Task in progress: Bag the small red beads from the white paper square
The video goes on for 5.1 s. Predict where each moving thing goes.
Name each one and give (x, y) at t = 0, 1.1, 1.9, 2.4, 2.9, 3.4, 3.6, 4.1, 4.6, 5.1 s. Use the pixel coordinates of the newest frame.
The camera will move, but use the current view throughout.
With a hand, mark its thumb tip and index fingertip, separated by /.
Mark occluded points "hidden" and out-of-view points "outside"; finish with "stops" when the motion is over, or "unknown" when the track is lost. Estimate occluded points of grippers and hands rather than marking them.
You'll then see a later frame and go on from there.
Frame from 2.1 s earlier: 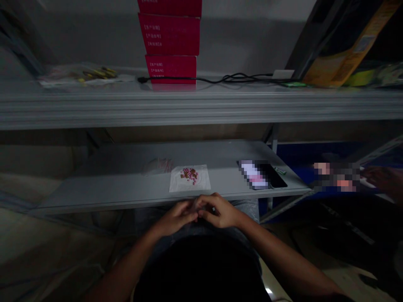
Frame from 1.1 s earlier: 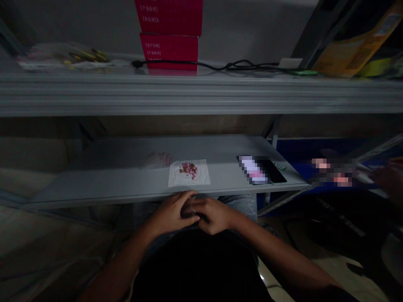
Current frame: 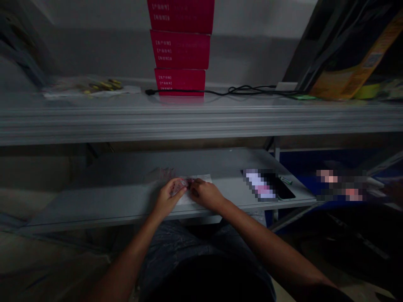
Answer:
left hand: (185, 188)/(183, 181) (185, 192)/(184, 184) (180, 178)/(190, 182) (186, 185)/(194, 187) (178, 177)/(189, 181) stops
right hand: (192, 192)/(191, 188) (193, 179)/(191, 182) (202, 194)/(201, 194) (196, 179)/(193, 178) (202, 196)/(199, 197) (200, 193)/(198, 195) (199, 193)/(198, 194) (197, 176)/(195, 178) (199, 196)/(197, 197) (197, 177)/(193, 177)

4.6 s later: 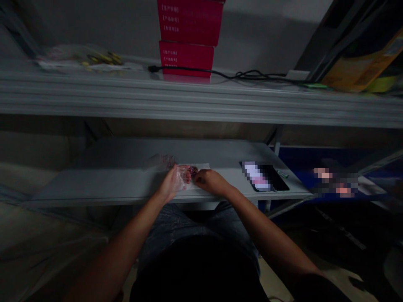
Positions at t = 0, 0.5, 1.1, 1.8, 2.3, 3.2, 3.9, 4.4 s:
left hand: (178, 164)/(188, 169) (180, 165)/(190, 169) (178, 164)/(190, 169) (181, 165)/(191, 174) (177, 164)/(190, 169) (177, 163)/(189, 168) (183, 168)/(191, 177) (178, 166)/(190, 171)
right hand: (197, 183)/(195, 184) (196, 165)/(192, 164) (199, 177)/(200, 177) (192, 164)/(189, 166) (200, 174)/(199, 176) (198, 173)/(196, 174) (189, 172)/(188, 176) (202, 174)/(200, 178)

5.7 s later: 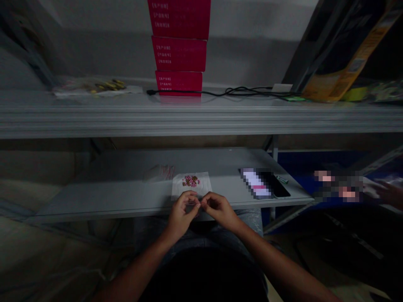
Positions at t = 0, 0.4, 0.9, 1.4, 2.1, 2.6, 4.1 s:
small clear zip bag: (195, 207) (198, 207) (198, 199) (198, 204) (200, 203) (219, 164) (220, 166)
left hand: (200, 204)/(197, 195) (198, 201)/(194, 188) (184, 190)/(183, 185) (189, 198)/(191, 200) (188, 193)/(188, 197) (171, 169)/(172, 178) (201, 214)/(206, 204)
right hand: (202, 205)/(203, 207) (204, 203)/(205, 205) (211, 196)/(212, 198) (207, 201)/(209, 202) (211, 193)/(210, 196) (222, 158)/(222, 164) (199, 225)/(188, 216)

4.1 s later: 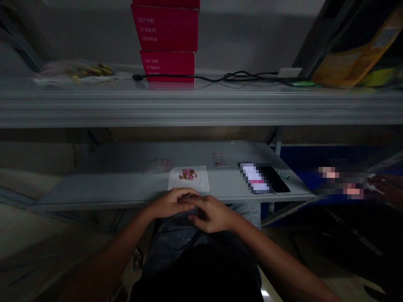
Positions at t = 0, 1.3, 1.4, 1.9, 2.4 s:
left hand: (194, 208)/(200, 198) (175, 172)/(186, 178) (173, 172)/(187, 178) (178, 176)/(187, 178) (173, 172)/(186, 174)
right hand: (192, 219)/(181, 210) (198, 175)/(196, 174) (198, 174)/(196, 174) (197, 167)/(195, 168) (196, 174)/(195, 175)

